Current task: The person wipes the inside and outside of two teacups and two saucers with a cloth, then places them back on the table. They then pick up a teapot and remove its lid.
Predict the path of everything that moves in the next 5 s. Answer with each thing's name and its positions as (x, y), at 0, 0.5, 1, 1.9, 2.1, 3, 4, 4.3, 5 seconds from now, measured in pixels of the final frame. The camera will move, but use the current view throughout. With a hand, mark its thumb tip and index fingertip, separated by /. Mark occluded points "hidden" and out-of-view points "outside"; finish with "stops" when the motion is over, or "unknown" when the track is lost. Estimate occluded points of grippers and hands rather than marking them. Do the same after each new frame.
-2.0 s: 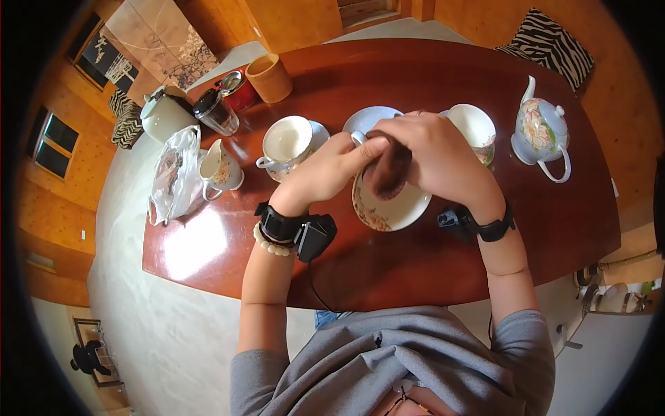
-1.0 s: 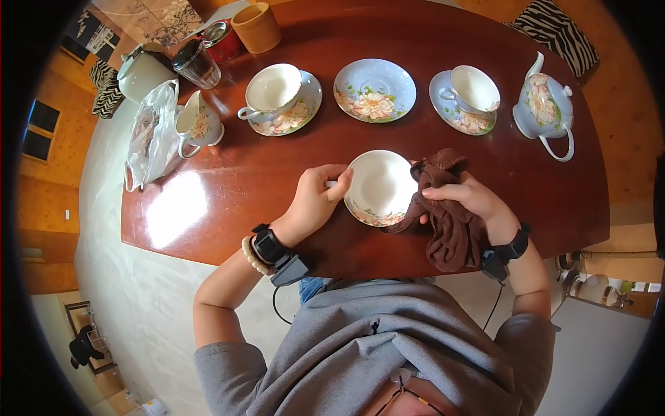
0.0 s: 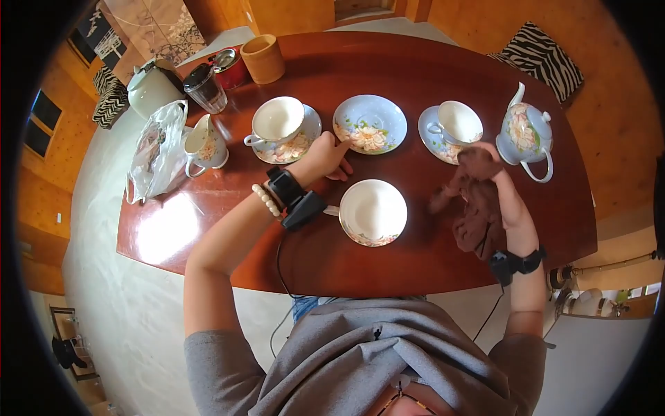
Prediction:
brown cloth: (475, 203) (462, 178) (477, 117) (427, 103) (406, 79) (421, 77) (401, 148) (410, 111) (416, 118)
blue floral saucer: (370, 125) (366, 114) (354, 49) (385, 75) (396, 123) (402, 114) (402, 135) (407, 158) (403, 161)
left hand: (353, 140)/(343, 153) (339, 120)/(340, 115) (288, 40)/(304, 39) (318, 50)/(347, 63) (355, 69)/(373, 80) (364, 73)/(373, 84) (362, 98)/(368, 107) (373, 113)/(376, 110) (368, 111)/(371, 105)
right hand: (484, 164)/(470, 150) (477, 134)/(466, 123) (498, 87)/(502, 69) (400, 133)/(391, 124) (413, 91)/(409, 78) (388, 136)/(379, 121) (414, 164)/(396, 151) (429, 113)/(399, 88) (425, 129)/(407, 89)

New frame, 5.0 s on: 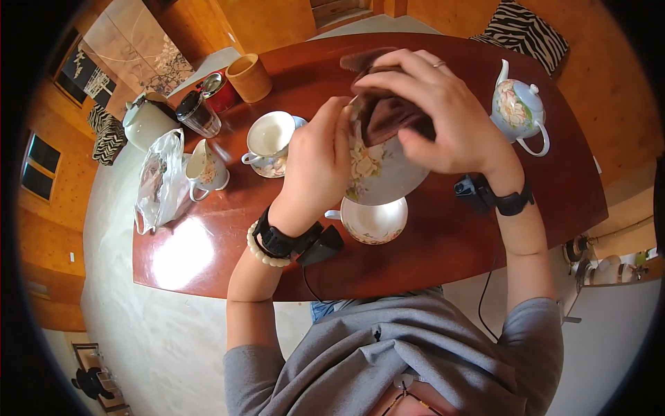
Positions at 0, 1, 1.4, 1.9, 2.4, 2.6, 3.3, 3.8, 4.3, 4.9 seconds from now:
brown cloth: (393, 112) (412, 98) (424, 99) (428, 104) (431, 108) (429, 103) (436, 107) (429, 106) (426, 105) (431, 146)
blue floral saucer: (384, 156) (389, 140) (378, 130) (377, 127) (378, 137) (382, 139) (387, 136) (383, 140) (386, 145) (370, 112)
left hand: (347, 114)/(350, 107) (347, 109)/(353, 103) (326, 108)/(333, 99) (325, 109)/(332, 97) (327, 112)/(334, 104) (329, 113)/(336, 103) (335, 109)/(344, 101) (327, 105)/(335, 99) (332, 110)/(338, 107) (303, 98)/(320, 101)
right hand: (405, 121)/(379, 86) (405, 83)/(404, 70) (408, 90)/(407, 75) (409, 95)/(410, 81) (417, 99)/(415, 82) (415, 98)/(411, 82) (419, 96)/(417, 85) (415, 92)/(420, 93) (420, 95)/(419, 89) (423, 104)/(417, 112)

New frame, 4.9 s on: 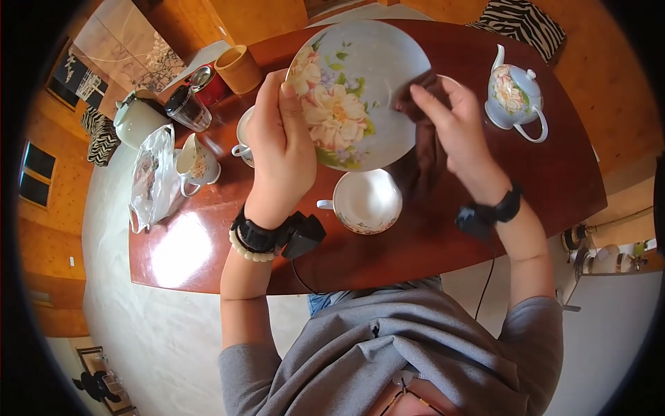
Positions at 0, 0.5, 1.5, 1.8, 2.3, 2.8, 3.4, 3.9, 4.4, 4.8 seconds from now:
brown cloth: (424, 130) (415, 78) (338, 131) (450, 100) (510, 166) stops
floral teacup: (367, 202) (367, 202) (367, 202) (367, 202) (367, 202) (367, 202) (367, 202) (367, 202) (367, 202) (359, 187)
blue floral saucer: (359, 96) (363, 98) (315, 32) (320, 78) (340, 121) (349, 103) (357, 107) (354, 116) (350, 126) (350, 126)
left hand: (287, 84)/(306, 86) (297, 49)/(326, 74) (217, 56)/(271, 25) (223, 56)/(276, 57) (292, 85)/(314, 94) (304, 69)/(333, 81) (292, 92)/(321, 106) (294, 107)/(310, 114) (300, 136)/(309, 128) (324, 208)/(325, 208)
right hand: (415, 87)/(409, 96) (393, 61)/(393, 46) (342, 76)/(333, 68) (464, 57)/(460, 44) (511, 155)/(510, 148) (392, 103)/(396, 98) (394, 116)/(401, 116) (383, 125)/(390, 123) (390, 130)/(387, 131) (410, 182)/(388, 180)

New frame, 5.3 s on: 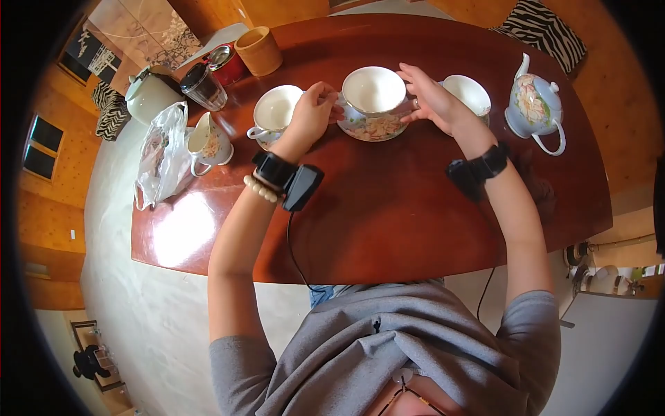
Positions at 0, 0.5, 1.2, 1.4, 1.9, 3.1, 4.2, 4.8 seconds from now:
brown cloth: (540, 192) (540, 192) (540, 192) (540, 192) (540, 192) (349, 190) (370, 208) (398, 214)
floral teacup: (468, 96) (468, 96) (466, 99) (468, 106) (384, 181) (362, 196) (372, 202) (382, 205)
left hand: (336, 93)/(337, 96) (335, 98)/(330, 95) (442, 97)/(441, 104) (437, 103)/(439, 120) (344, 186)/(343, 206) (368, 221)/(357, 163) (366, 227)/(360, 168) (368, 230)/(373, 173)
right hand: (403, 64)/(393, 76) (396, 69)/(393, 77) (494, 92)/(488, 94) (501, 100)/(488, 100) (415, 194)/(413, 173) (376, 197)/(368, 190) (409, 221)/(405, 218) (424, 222)/(421, 219)

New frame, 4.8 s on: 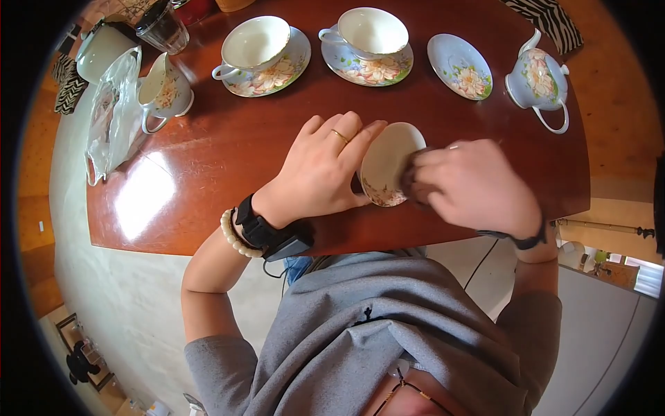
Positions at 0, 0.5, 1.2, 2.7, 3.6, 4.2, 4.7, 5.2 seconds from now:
brown cloth: (414, 177) (391, 170) (470, 122) (509, 125) (483, 68) (440, 161) (439, 167) (522, 149)
floral teacup: (390, 163) (394, 185) (423, 96) (455, 90) (418, 121) (399, 146) (385, 163) (386, 160)
left hand: (367, 192)/(383, 123) (373, 197)/(379, 137) (402, 134)/(428, 75) (496, 165)/outside (443, 136)/(417, 69) (388, 132)/(376, 123) (365, 160)/(354, 170) (348, 147)/(325, 142)
right hand: (438, 187)/(433, 184) (402, 158)/(376, 119) (438, 104)/(439, 65) (451, 89)/(453, 54) (443, 111)/(453, 95) (432, 140)/(422, 119) (436, 143)/(421, 116) (533, 122)/(517, 106)

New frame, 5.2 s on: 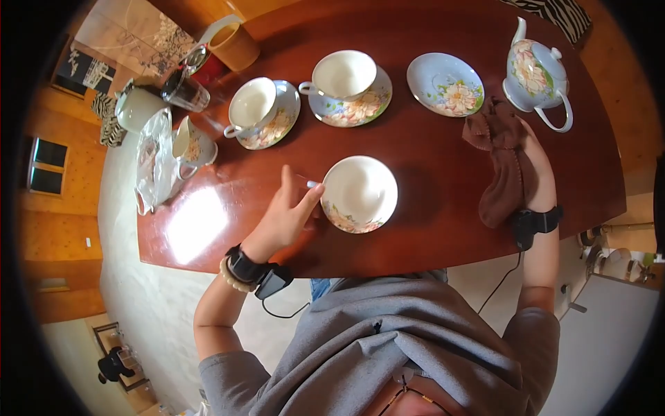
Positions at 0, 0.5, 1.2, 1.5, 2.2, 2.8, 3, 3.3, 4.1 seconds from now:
brown cloth: (501, 161) (513, 149) (514, 144) (491, 101) (316, 27) (303, 117) (348, 55) (313, 114) (400, 66)
blue floral saucer: (446, 84) (447, 85) (440, 52) (364, 66) (341, 88) (300, 36) (285, 62) (333, 48) (318, 63)
left hand: (322, 187)/(312, 183) (440, 60)/(424, 50) (416, 14)/(414, 21) (296, 23)/(314, 30) (285, 29)/(303, 28) (227, 27)/(253, 32) (231, 28)/(254, 38) (270, 31)/(289, 43) (260, 31)/(278, 28)
right hand: (516, 127)/(498, 112) (534, 119)/(518, 108) (530, 109)/(514, 99) (515, 58)/(500, 46) (335, 51)/(316, 28) (334, 104)/(311, 91) (367, 53)/(352, 34) (338, 103)/(319, 90) (417, 51)/(388, 22)

